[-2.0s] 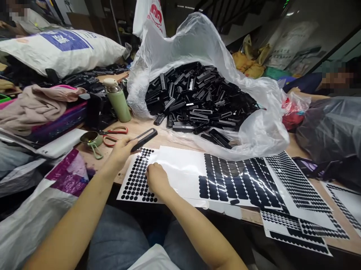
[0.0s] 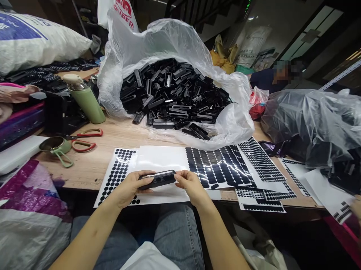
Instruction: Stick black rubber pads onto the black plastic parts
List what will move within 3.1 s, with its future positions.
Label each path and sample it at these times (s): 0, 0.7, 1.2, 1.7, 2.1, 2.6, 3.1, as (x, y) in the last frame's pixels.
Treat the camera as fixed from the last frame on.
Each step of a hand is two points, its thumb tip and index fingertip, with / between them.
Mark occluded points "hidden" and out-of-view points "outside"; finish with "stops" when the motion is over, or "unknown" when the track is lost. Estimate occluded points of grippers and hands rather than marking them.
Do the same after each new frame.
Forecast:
black plastic part: (159, 179) (158, 182) (146, 184) hidden hidden hidden hidden
sheet of round black pads: (120, 175) (120, 175) (120, 175) (120, 175) (126, 169) (126, 165) (126, 165)
left hand: (155, 177)/(157, 172) (156, 180)/(157, 175) (137, 185)/(139, 176) (59, 192)/(52, 183) (114, 165)/(114, 166) (139, 118)/(131, 116) unknown
right hand: (175, 174)/(177, 178) (173, 177)/(175, 181) (167, 179)/(174, 174) (152, 199)/(156, 188) (162, 195)/(168, 172) (166, 194)/(168, 177) (144, 185)/(141, 187)

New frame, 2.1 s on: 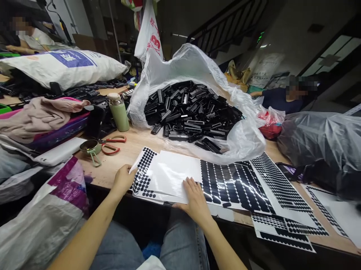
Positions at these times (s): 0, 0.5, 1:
left hand: (135, 169)/(133, 170) (158, 129)/(151, 127) unknown
right hand: (174, 204)/(181, 182) (178, 203)/(181, 187) (159, 192)/(156, 193)

